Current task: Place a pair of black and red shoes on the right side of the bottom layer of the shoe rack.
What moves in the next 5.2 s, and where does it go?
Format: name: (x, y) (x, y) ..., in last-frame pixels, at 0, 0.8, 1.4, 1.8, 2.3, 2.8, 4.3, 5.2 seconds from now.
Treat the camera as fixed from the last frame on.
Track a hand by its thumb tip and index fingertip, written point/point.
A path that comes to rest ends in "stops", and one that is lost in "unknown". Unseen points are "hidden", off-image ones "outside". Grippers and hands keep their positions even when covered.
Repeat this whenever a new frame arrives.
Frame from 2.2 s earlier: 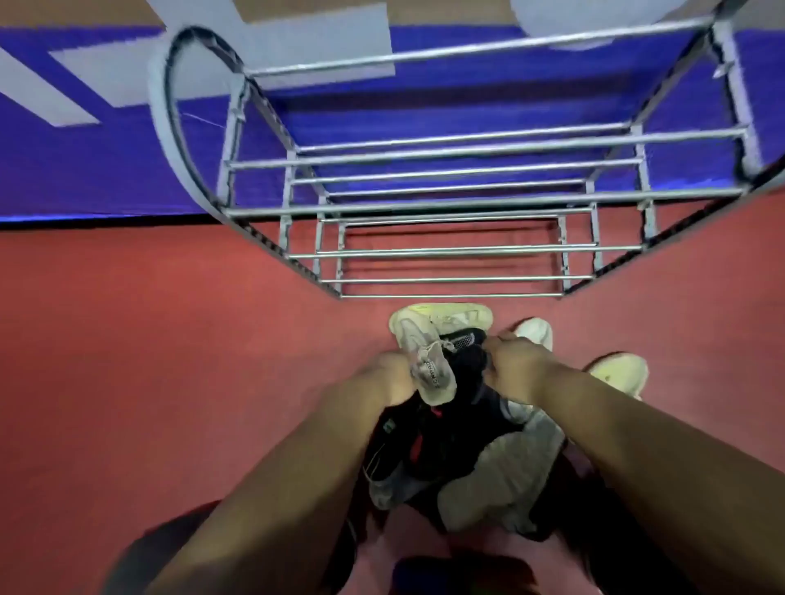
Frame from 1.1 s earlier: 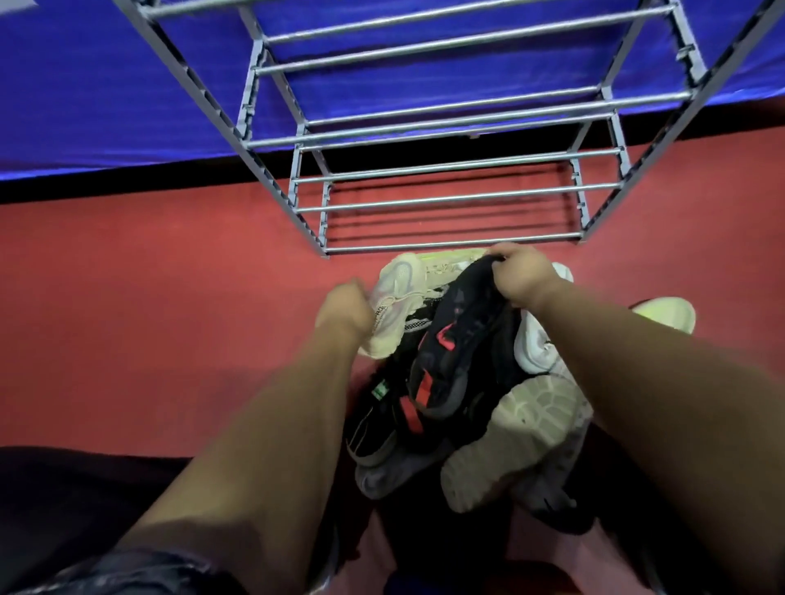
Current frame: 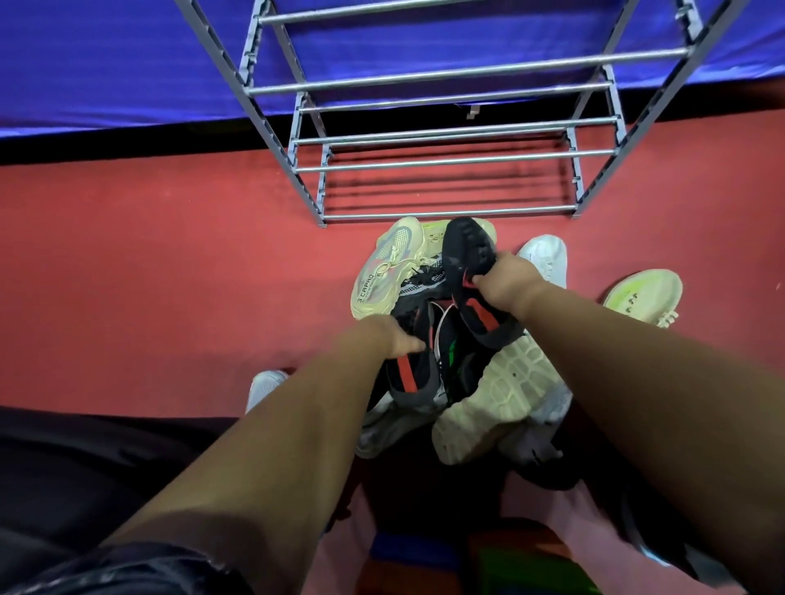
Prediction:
black and red shoe: (473, 280) (470, 265) (512, 238) (438, 244) (392, 269) (387, 265) (487, 152) (499, 166)
black and red shoe: (415, 358) (388, 332) (441, 284) (434, 333) (432, 271) (430, 261) (545, 143) (543, 155)
left hand: (424, 343)/(392, 345) (424, 331)/(385, 321) (457, 325)/(441, 314) (395, 285)/(406, 280) (425, 304)/(405, 297) (402, 300)/(392, 302) (511, 178)/(482, 199) (502, 202)/(496, 194)
right hand: (475, 278)/(491, 275) (461, 307)/(485, 273) (490, 262)/(511, 249) (426, 259)/(432, 261) (418, 330)/(445, 278) (405, 333)/(449, 264) (531, 177)/(566, 149) (538, 184)/(561, 162)

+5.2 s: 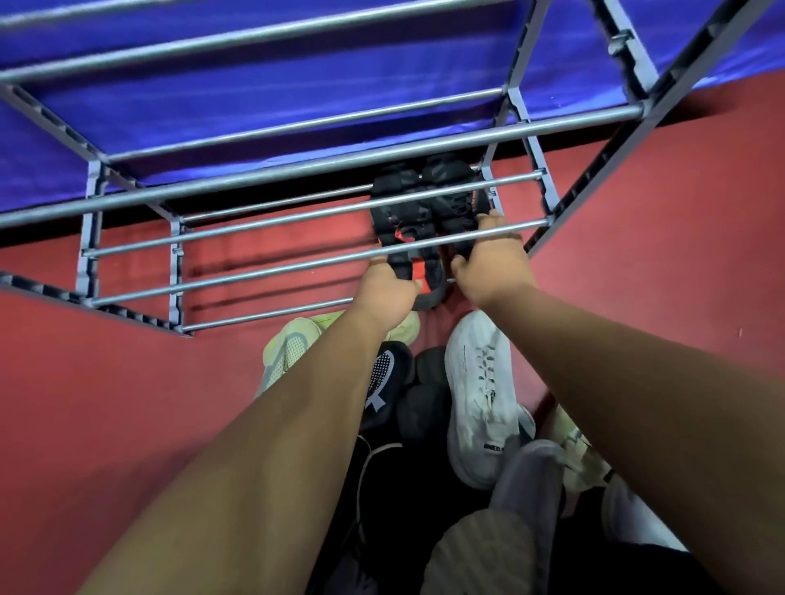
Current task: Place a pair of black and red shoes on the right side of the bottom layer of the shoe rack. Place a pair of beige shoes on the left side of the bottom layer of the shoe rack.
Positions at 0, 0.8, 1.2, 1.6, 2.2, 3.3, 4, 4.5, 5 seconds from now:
black and red shoe: (459, 215) (474, 228) stops
beige sneaker: (285, 356) (294, 389) (263, 384) (279, 389) (347, 389) (344, 424) (335, 414) (321, 406) (342, 407)
beige sneaker: (481, 555) (481, 555) (481, 555) (481, 555) (481, 555) (323, 473) (261, 436) (253, 438) (241, 454)
left hand: (417, 286)/(408, 278) (312, 423)/(252, 400) (273, 461)/(243, 432) (286, 455)/(252, 433) (366, 463)/(302, 431) (325, 445)/(321, 423) (277, 515)/(226, 463) (272, 508)/(242, 492) (243, 499)/(228, 498)
right hand: (458, 257)/(482, 222) (402, 361)/(404, 337) (380, 352)/(388, 332) (366, 364)/(347, 361) (443, 468)/(476, 480) (384, 430)/(384, 442) (277, 531)/(349, 403) (267, 489)/(341, 388) (309, 497)/(380, 402)

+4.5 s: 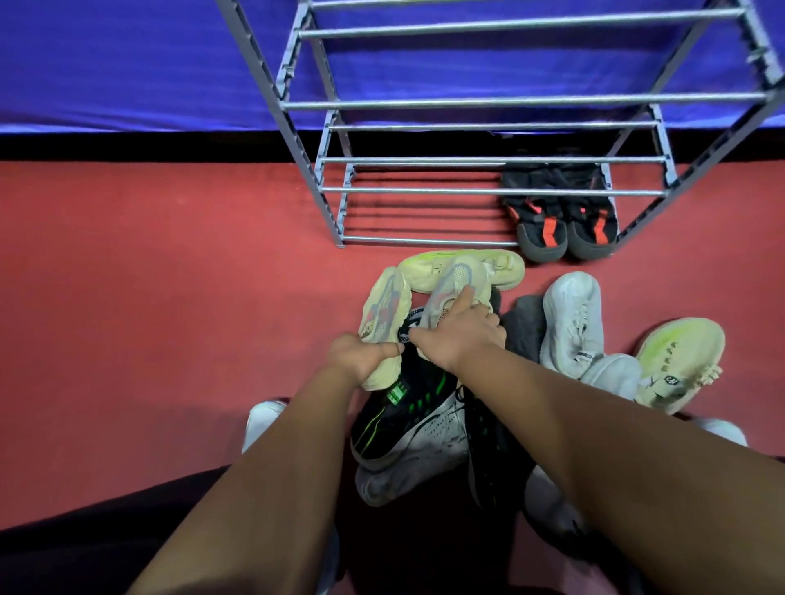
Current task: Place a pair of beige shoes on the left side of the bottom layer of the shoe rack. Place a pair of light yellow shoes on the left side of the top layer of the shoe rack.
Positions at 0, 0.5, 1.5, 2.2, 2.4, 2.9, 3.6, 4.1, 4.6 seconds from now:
beige sneaker: (454, 294) (471, 296) (434, 202) (417, 192) (411, 192) stops
beige sneaker: (383, 321) (381, 323) (377, 195) (371, 182) (370, 183) (367, 194) stops
light yellow sneaker: (456, 266) (456, 266) (456, 266) (456, 266) (456, 266) (439, 252) (462, 239) (527, 260) (516, 319)
black and green sneaker: (402, 409) (402, 409) (402, 409) (402, 409) (402, 409) (402, 409) (402, 409) (421, 397) (428, 367)
left hand: (409, 350)/(377, 347) (396, 334)/(374, 342) (394, 219)/(366, 221) (377, 206)/(355, 198) (376, 208)/(356, 204) (387, 263)/(378, 256) (424, 241)/(426, 243) (473, 339)/(463, 344) (434, 421)/(459, 377)
right hand: (414, 331)/(473, 284) (444, 342)/(499, 300) (424, 233)/(451, 226) (399, 228)/(425, 214) (392, 227)/(420, 203) (448, 243)/(444, 235) (491, 283)/(499, 234) (530, 315)/(561, 302) (509, 353)/(554, 329)

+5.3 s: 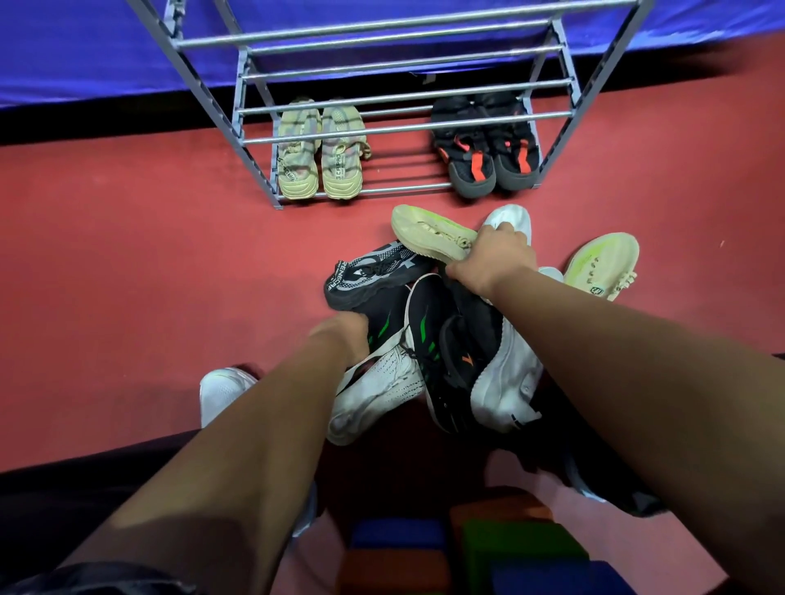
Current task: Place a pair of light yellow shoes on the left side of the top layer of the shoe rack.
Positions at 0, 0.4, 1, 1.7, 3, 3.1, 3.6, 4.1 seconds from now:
light yellow sneaker: (438, 237) (443, 231) (459, 218) (461, 222) (457, 214) (454, 213) (442, 219) (401, 167)
light yellow sneaker: (600, 270) (600, 270) (598, 280) (595, 269) (368, 239) (369, 240) (368, 235) (321, 184)
left hand: (350, 345)/(359, 334) (387, 269)/(390, 280) (471, 245)/(444, 220) (478, 258)/(453, 235) (395, 266)/(349, 271) (408, 273)/(344, 260) (392, 266)/(348, 264) (330, 189)/(307, 195)
right hand: (447, 266)/(484, 242) (450, 251)/(479, 251) (570, 246)/(578, 256) (562, 268)/(600, 272) (423, 251)/(460, 239) (430, 243)/(456, 235) (426, 252)/(467, 231) (415, 167)/(440, 174)

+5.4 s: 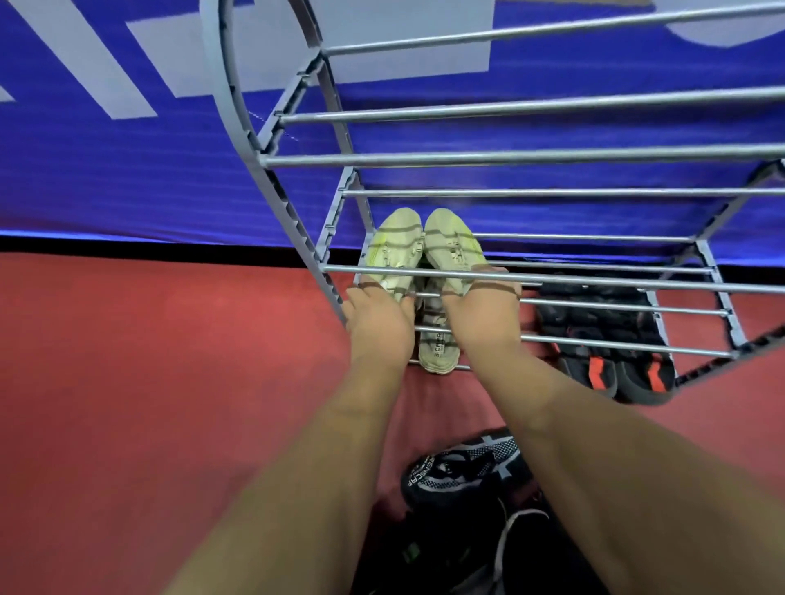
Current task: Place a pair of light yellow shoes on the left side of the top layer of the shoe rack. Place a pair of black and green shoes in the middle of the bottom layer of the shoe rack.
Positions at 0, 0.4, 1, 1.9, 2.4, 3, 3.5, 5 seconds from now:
light yellow sneaker: (454, 252) (451, 263) (445, 277) stops
light yellow sneaker: (394, 252) (393, 260) (389, 270) stops
black and green sneaker: (435, 546) (435, 546) (435, 546) (435, 546) (442, 551) (426, 562) (439, 494) (464, 483)
black and green sneaker: (534, 555) (534, 555) (534, 555) (534, 555) (534, 555) (516, 564) (500, 520) (374, 431)
left hand: (406, 295)/(366, 295) (412, 312)/(365, 289) (389, 331)/(370, 302) (413, 501)/(412, 476) (440, 544)/(405, 503) (411, 545)/(409, 537) (419, 499)/(428, 490) (389, 490)/(361, 479)
right hand: (448, 283)/(460, 285) (440, 322)/(459, 288) (430, 339)/(449, 296) (503, 437)/(495, 425) (528, 488)/(523, 477) (512, 522)/(522, 512) (506, 488)/(510, 489) (422, 509)/(494, 476)

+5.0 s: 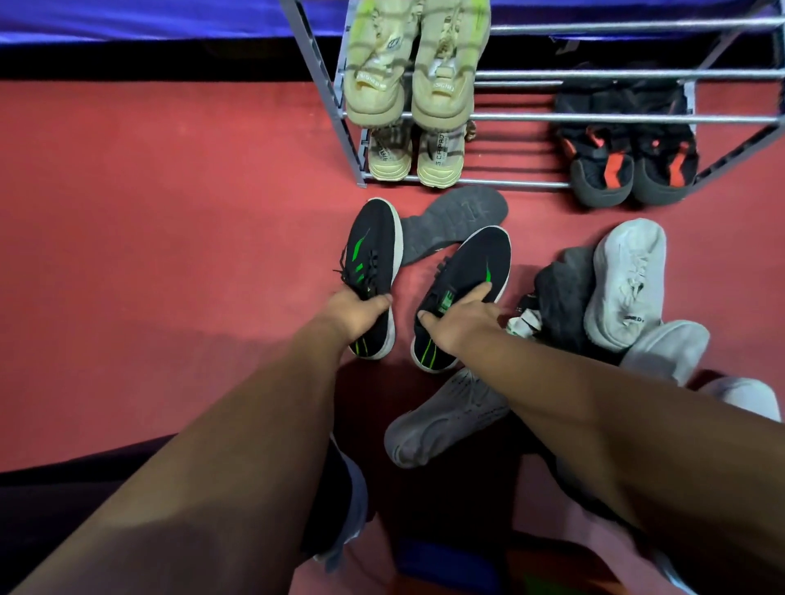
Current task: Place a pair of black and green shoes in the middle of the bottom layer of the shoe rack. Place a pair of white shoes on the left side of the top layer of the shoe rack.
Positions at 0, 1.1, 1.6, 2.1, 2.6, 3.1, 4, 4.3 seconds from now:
black and green sneaker: (464, 292) (501, 268) (599, 222) outside (754, 9) (754, 5) (752, 32) (752, 32)
black and green sneaker: (372, 270) (413, 227) (525, 168) (598, 83) (632, 15) (649, 13) (657, 37) (657, 37)
white sneaker: (627, 282) (627, 282) (627, 282) (627, 282) (627, 282) (627, 282) (646, 275) (635, 277)
left hand: (391, 296)/(362, 294) (434, 256)/(403, 244) (551, 196)/(508, 205) (655, 100)/(599, 115) (671, 54)/(602, 49) (696, 68)/(621, 58) (521, 321)/(503, 303) (557, 343)/(542, 300)
right hand: (423, 310)/(494, 280) (481, 279)/(526, 275) (609, 217)/(627, 247) outside (734, 70)/(775, 52) (725, 73)/outside (581, 284)/(641, 279) (580, 289)/(661, 269)

